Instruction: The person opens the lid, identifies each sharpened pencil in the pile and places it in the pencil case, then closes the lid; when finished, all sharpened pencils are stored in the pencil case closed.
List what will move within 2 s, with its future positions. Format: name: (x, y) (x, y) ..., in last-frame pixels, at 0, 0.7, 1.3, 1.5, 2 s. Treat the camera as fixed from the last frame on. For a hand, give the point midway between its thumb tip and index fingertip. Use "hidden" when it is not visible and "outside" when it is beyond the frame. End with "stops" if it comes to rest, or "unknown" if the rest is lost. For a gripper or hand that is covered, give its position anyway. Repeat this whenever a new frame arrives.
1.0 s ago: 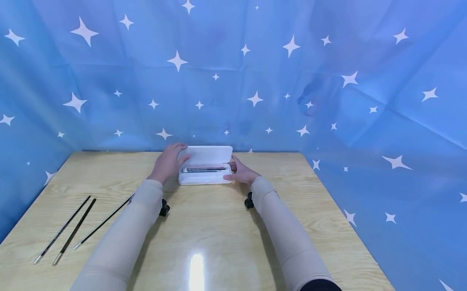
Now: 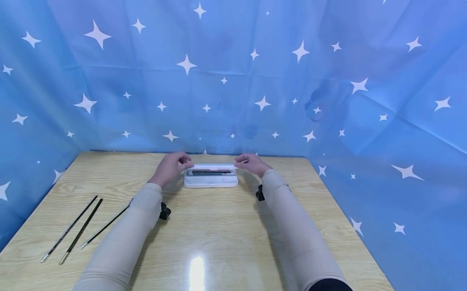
left hand: (198, 163) (198, 168) (198, 173) stops
right hand: (240, 163) (235, 170) stops

